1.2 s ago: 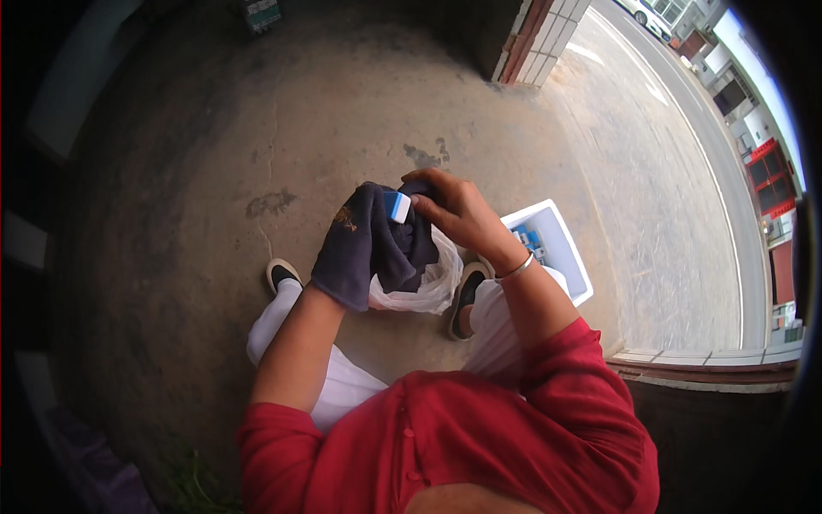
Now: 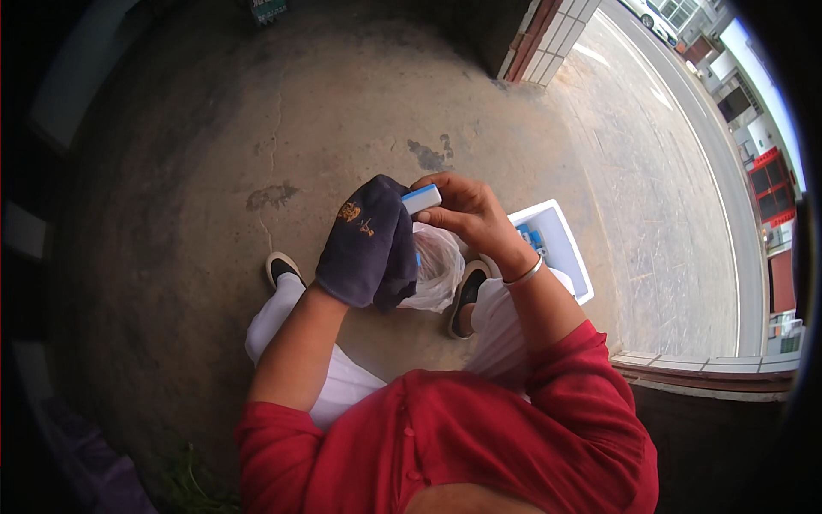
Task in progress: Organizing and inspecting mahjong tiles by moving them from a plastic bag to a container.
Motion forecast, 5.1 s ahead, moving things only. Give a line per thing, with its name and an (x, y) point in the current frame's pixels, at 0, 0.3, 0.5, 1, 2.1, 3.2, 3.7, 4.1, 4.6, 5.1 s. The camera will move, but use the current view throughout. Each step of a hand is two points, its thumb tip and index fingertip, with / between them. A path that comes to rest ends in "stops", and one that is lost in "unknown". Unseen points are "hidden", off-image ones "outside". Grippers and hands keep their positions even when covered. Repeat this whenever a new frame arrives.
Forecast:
dark purple cloth with gold embroidery: (367, 244) (369, 240) (372, 239) (381, 243) (368, 240) (360, 228) (337, 237) (342, 252) (326, 264) (358, 221)
left hand: (412, 227)/(408, 213) (421, 236)/(411, 219) (411, 226)/(404, 209) (417, 234)/(415, 223) (412, 240)/(407, 220) (379, 209)/(380, 194) (370, 246)/(377, 226) (379, 249)/(378, 208) (333, 265)/(325, 229) (409, 200)/(406, 174)
right hand: (419, 219)/(410, 194) (423, 214)/(411, 192) (421, 223)/(408, 188) (418, 234)/(409, 199) (439, 227)/(430, 198) (464, 252)/(462, 243) (419, 281)/(416, 273) (412, 269)/(411, 264) (415, 262)/(418, 251) (390, 209)/(382, 157)

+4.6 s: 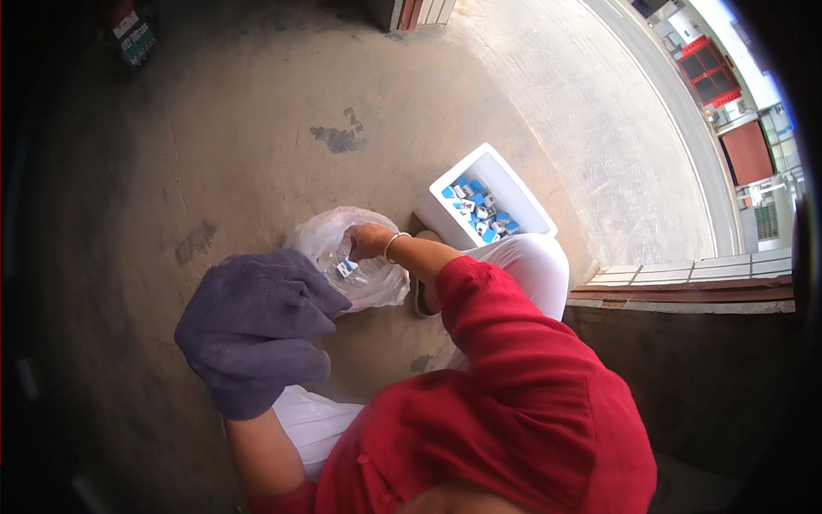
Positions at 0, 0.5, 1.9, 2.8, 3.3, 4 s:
dark purple cloth with gold embroidery: (254, 328) (257, 289) (250, 248) (291, 258) (284, 266) (275, 269)
left hand: (262, 324)/(237, 293) (303, 237)/(284, 212) (208, 245)/(204, 216) (312, 244)/(286, 220) (249, 241)/(251, 206) (312, 258)/(307, 212)
right hand: (351, 261)/(351, 245) (284, 261)/(247, 208) (310, 193)/(297, 188) (305, 235)/(290, 221) (288, 275)/(259, 241) (281, 267)/(265, 242)

